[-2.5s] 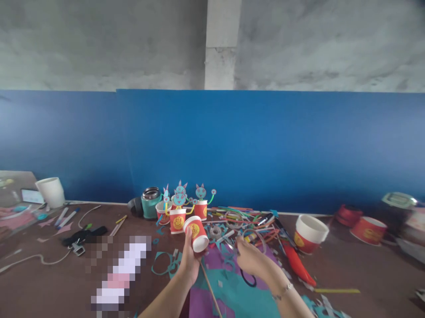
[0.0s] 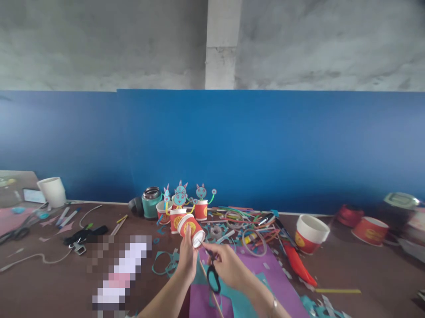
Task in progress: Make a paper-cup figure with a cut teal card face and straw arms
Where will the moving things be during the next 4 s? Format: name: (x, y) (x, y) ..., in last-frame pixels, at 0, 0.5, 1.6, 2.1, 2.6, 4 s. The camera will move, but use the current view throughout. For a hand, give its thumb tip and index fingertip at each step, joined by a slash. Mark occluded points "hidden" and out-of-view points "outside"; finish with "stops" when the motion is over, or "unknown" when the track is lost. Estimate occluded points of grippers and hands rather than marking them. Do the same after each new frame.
red paper cup: (192, 231) (190, 230) (190, 230) (195, 231) (193, 231) (209, 239)
black-handled scissors: (212, 268) (218, 266) (222, 258) (219, 261) (224, 277) hidden
pale pink straw: (212, 291) (212, 291) (212, 291) (212, 291) (212, 291) (232, 224)
left hand: (190, 226)/(197, 226) (189, 226)/(196, 226) (190, 225)/(196, 226) (193, 227)/(196, 226) (191, 229)/(192, 225) (216, 243)/(204, 228)
right hand: (213, 263)/(199, 247) (210, 261)/(198, 248) (207, 253)/(201, 245) (206, 254)/(198, 245) (231, 266)/(210, 254) (227, 227)/(223, 228)

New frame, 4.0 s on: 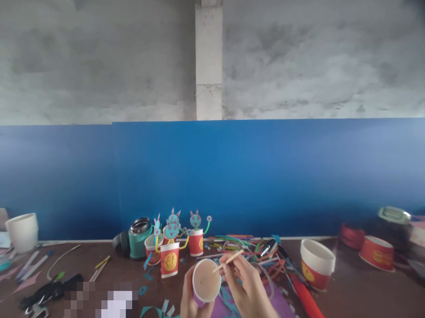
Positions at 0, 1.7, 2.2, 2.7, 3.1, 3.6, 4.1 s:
red paper cup: (206, 282) hidden (194, 284) (181, 270) (186, 270) (214, 287) (212, 287)
pale pink straw: (228, 261) hidden (164, 279) (259, 232) (240, 249) (249, 255) (239, 269)
right hand: (224, 264)/(221, 266) (216, 294)/(204, 288) (220, 296)/(211, 298) (264, 259)/(262, 266) (235, 254)/(236, 263) (228, 261)/(225, 270) (224, 271)/(222, 280)

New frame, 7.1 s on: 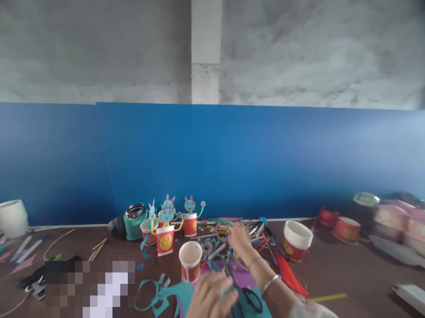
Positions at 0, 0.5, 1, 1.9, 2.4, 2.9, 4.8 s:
pale pink straw: (226, 263) (224, 269) (223, 273) (214, 246) (211, 250) hidden hidden
green and red straws: (232, 224) (225, 218) (225, 216) (228, 244) (229, 255) (233, 260) (231, 258)
right hand: (232, 234)/(229, 234) (232, 224)/(227, 220) (231, 219)/(227, 220) (224, 257)/(224, 259) (228, 258)/(228, 258) (229, 257)/(228, 263) (227, 257)/(225, 265)

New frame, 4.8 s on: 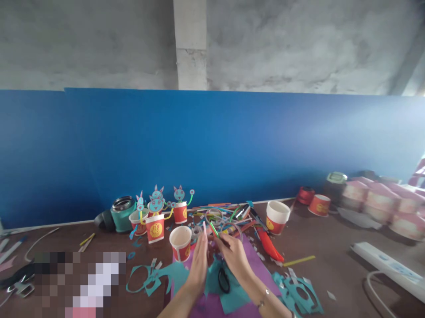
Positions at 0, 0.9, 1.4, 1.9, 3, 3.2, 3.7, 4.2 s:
pale pink straw: hidden (212, 233) (216, 252) (217, 248) (215, 244) (219, 252) (215, 243) (215, 243)
green and red straws: (218, 238) (217, 239) (220, 258) (222, 264) (224, 262) (225, 263) (225, 267) (224, 267)
right hand: (215, 237)/(213, 244) (212, 240)/(215, 252) (213, 239)/(212, 251) (212, 240)/(209, 248) (217, 238)/(208, 244) (214, 240)/(209, 247) (213, 239)/(205, 244) (211, 244)/(207, 250)

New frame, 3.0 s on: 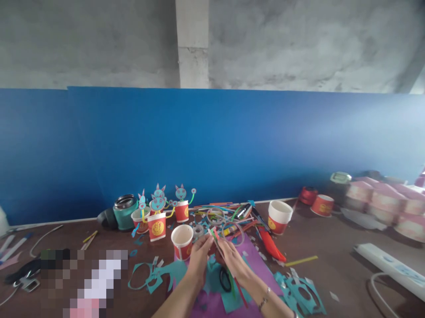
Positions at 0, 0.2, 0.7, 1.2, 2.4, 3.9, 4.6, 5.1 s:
pale pink straw: (216, 243) (220, 251) (217, 242) (216, 243) (217, 272) (214, 275) stops
green and red straws: (226, 261) (226, 262) (227, 266) (226, 267) (219, 273) (214, 278) stops
left hand: (214, 237)/(216, 237) (216, 238)/(217, 238) (215, 237)/(213, 228) (212, 236)/(215, 238) (222, 241)/(225, 247) (230, 251)/(230, 258) (223, 242)/(224, 251) (225, 246)/(226, 256)
right hand: (218, 238)/(210, 244) (215, 239)/(210, 246) (214, 238)/(207, 243) (212, 243)/(208, 249) (219, 238)/(213, 238) (219, 242)/(223, 249) (223, 242)/(214, 236) (220, 240)/(217, 241)

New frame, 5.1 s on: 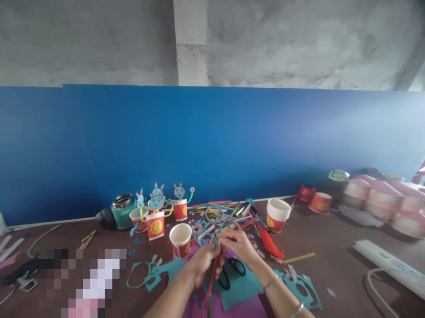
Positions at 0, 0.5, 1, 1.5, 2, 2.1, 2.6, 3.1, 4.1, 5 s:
left hand: (224, 244)/(225, 254) (224, 245)/(226, 254) (223, 242)/(226, 252) (222, 245)/(227, 255) (226, 250)/(228, 259) (226, 248)/(228, 259) (224, 244)/(224, 251) (223, 244)/(223, 251) (225, 260)/(223, 264) (223, 246)/(220, 251)
right hand: (219, 238)/(216, 239) (216, 236)/(217, 246) (219, 237)/(216, 236) (218, 238)/(216, 237) (217, 239)/(220, 250) (218, 238)/(222, 249) (221, 231)/(215, 234) (220, 234)/(214, 236) (216, 243)/(223, 254) (218, 231)/(215, 239)

